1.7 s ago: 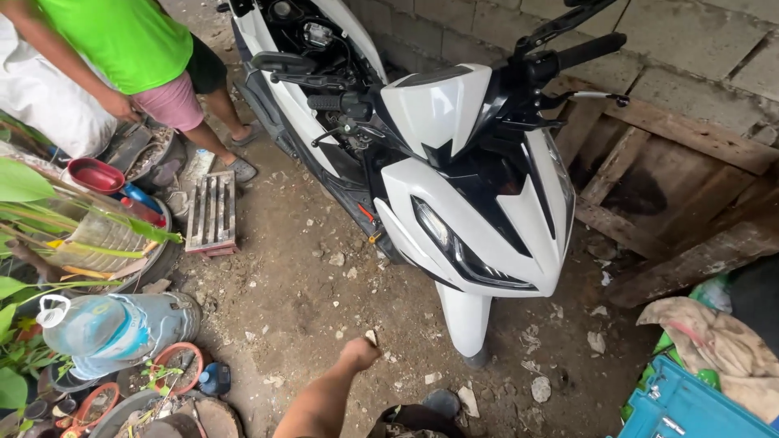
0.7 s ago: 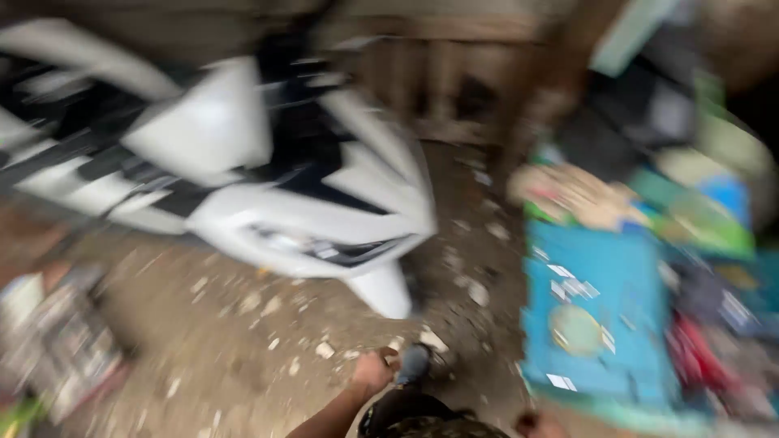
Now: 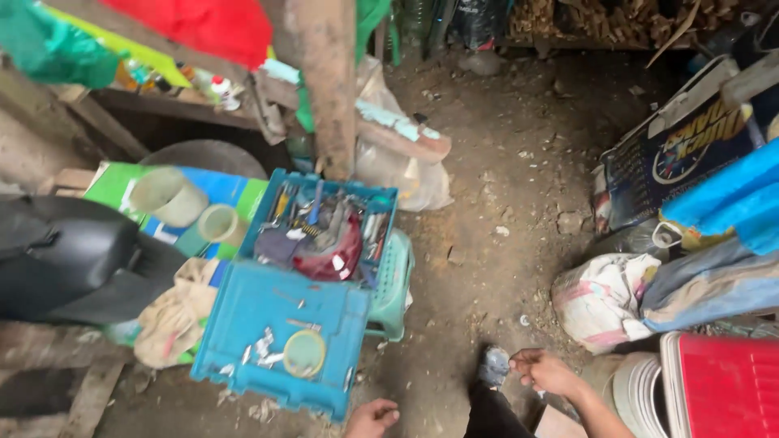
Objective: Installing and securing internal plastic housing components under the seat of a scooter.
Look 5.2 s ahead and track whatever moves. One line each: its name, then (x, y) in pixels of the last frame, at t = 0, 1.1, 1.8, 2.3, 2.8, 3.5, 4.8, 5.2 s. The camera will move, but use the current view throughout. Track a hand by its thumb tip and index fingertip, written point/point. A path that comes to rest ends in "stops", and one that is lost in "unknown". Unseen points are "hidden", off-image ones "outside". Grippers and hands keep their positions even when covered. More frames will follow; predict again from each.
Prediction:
left hand: (399, 410)/(398, 406) (496, 104)/(485, 111) (466, 3)/(467, 6) outside outside outside outside outside
right hand: (511, 361)/(508, 365) (537, 114)/(534, 128) outside/(497, 9) outside outside outside outside outside

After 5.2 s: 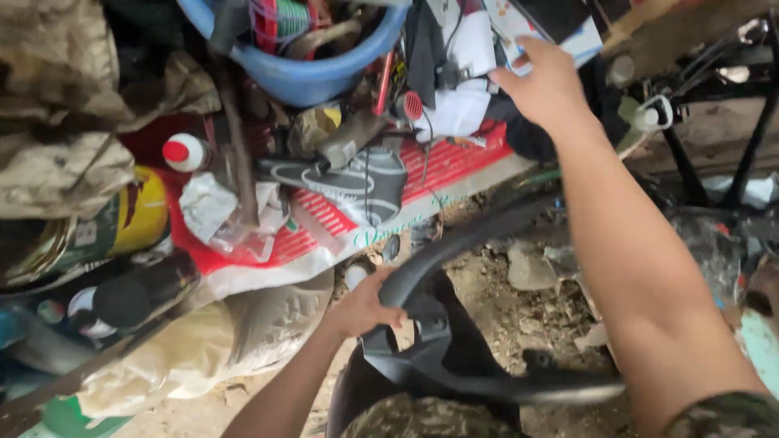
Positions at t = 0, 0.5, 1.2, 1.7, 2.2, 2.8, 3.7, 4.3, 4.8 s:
black plastic scooter grab rail: (426, 328) (446, 304) (440, 302) (456, 293) (459, 282) (464, 286) stops
left hand: (409, 315)/(400, 271) (428, 296)/(437, 271) (426, 295)/(435, 268) (440, 285)/(450, 263) (444, 276)/(451, 255) (447, 278)/(442, 249) (446, 281)/(438, 254) stops
right hand: (498, 72)/(518, 58) (452, 85)/(444, 52) (440, 84)/(453, 50) (479, 55)/(460, 53) (479, 49)/(474, 49) (473, 54)/(453, 31) (476, 21)/(475, 23) (481, 31)/(481, 43) (466, 27)/(466, 32)

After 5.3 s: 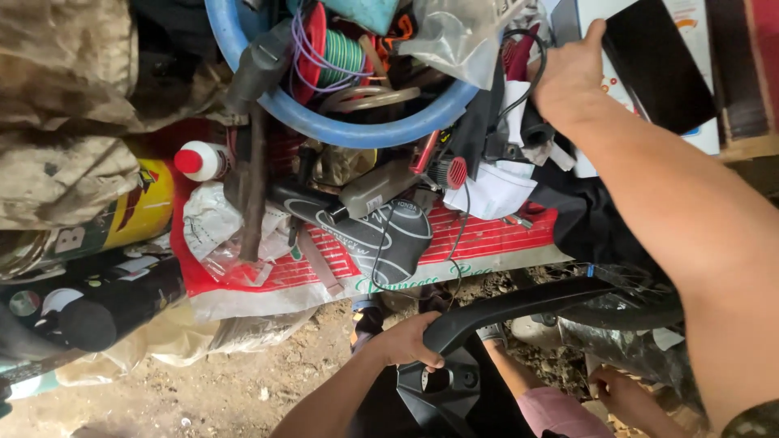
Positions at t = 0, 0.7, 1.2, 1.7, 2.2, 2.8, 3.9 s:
black plastic scooter grab rail: (458, 363) (452, 372) (452, 367) (446, 374) (441, 384) outside outside
black smartphone: (658, 67) (637, 59) (657, 68) (657, 68) (657, 68) hidden hidden
handful of silver bolts: hidden hidden hidden hidden (645, 171) outside outside
left hand: (443, 365)/(439, 315) (433, 368)/(430, 318) (430, 369)/(431, 316) (426, 375)/(426, 316) (424, 385)/(426, 320) outside outside
right hand: (563, 98)/(547, 94) (640, 38)/(626, 32) (569, 131)/(562, 128) (572, 121)/(575, 120) (655, 172)/(628, 150) outside outside

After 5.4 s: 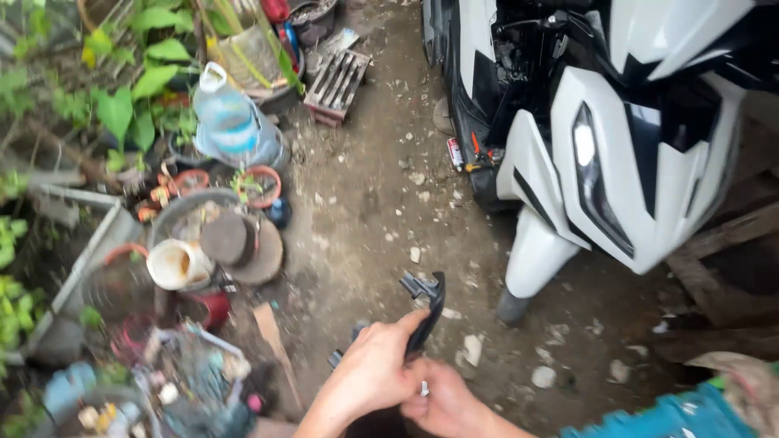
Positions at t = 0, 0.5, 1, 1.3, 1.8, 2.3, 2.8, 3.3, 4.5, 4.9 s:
black plastic scooter grab rail: (424, 316) (361, 115) outside outside outside outside outside outside outside outside
handful of silver bolts: (424, 389) (379, 141) outside outside hidden hidden hidden hidden outside outside
left hand: (411, 371)/(426, 315) (330, 155)/(331, 146) outside outside outside outside outside outside outside outside
right hand: (404, 372)/(411, 379) (370, 127)/(368, 121) outside outside outside outside outside outside outside outside

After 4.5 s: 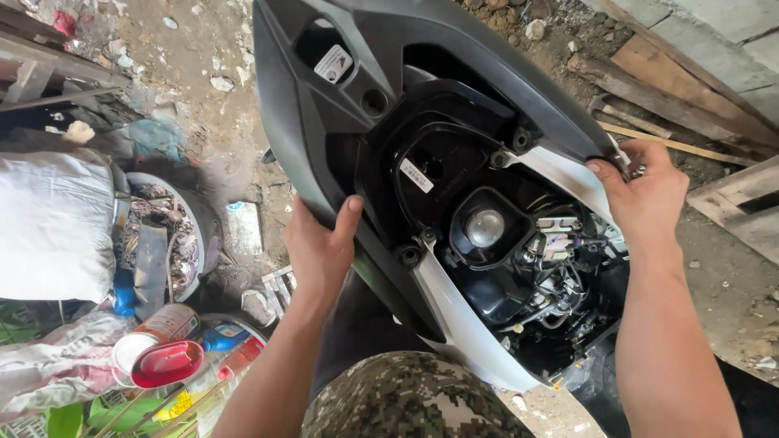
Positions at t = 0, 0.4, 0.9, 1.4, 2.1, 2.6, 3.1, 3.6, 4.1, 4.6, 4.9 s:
black plastic scooter grab rail: (372, 95) (373, 102) (379, 98) (379, 98) (379, 98) (386, 94) (382, 94) (382, 96) (381, 95) (382, 105) (380, 110)
handful of silver bolts: (628, 163) (578, 235) (500, 344) (485, 301) (425, 191) hidden hidden hidden hidden hidden (248, 81)
single silver bolt: hidden hidden hidden hidden (549, 153) (534, 144) stops
left hand: (356, 198)/(330, 201) (349, 216)/(310, 209) (475, 271)/(515, 287) (486, 265)/(507, 273) (463, 188)/(451, 177) (577, 108)/(550, 92) (579, 118)/(527, 87) stops
right hand: (596, 161)/(622, 152) (610, 209)/(602, 215) (508, 322)/(494, 323) (500, 320)/(488, 311) (554, 154)/(553, 146) (547, 149)/(540, 139) (539, 149)/(537, 143) (539, 150)/(539, 143) (536, 143)/(543, 154) (533, 145)/(541, 162) (562, 159)/(538, 143)

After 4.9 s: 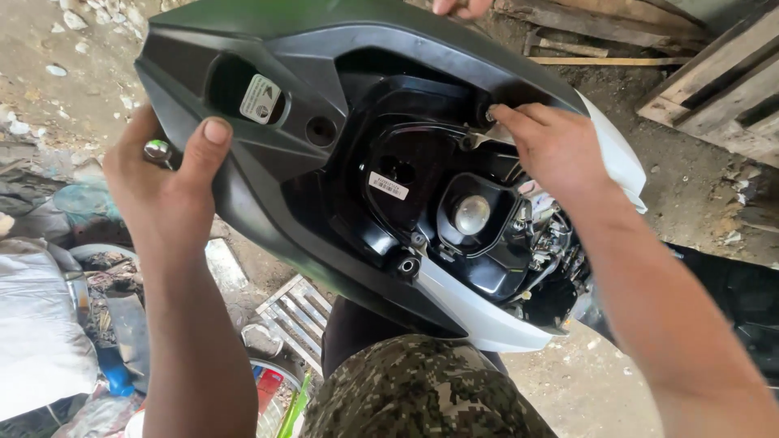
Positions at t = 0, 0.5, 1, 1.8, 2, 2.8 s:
handful of silver bolts: (158, 151) (157, 163) (152, 165) (156, 159) (154, 156) (158, 166)
left hand: (219, 119)/(213, 119) (212, 109)/(195, 172) (207, 107)/(192, 170) (206, 102)/(197, 164) (205, 101)/(190, 170) (196, 107)/(183, 178)
right hand: (523, 122)/(495, 113) (516, 102)/(493, 114) (502, 103)/(487, 116) (497, 107)/(485, 112) (502, 104)/(483, 115) (501, 101)/(485, 112)

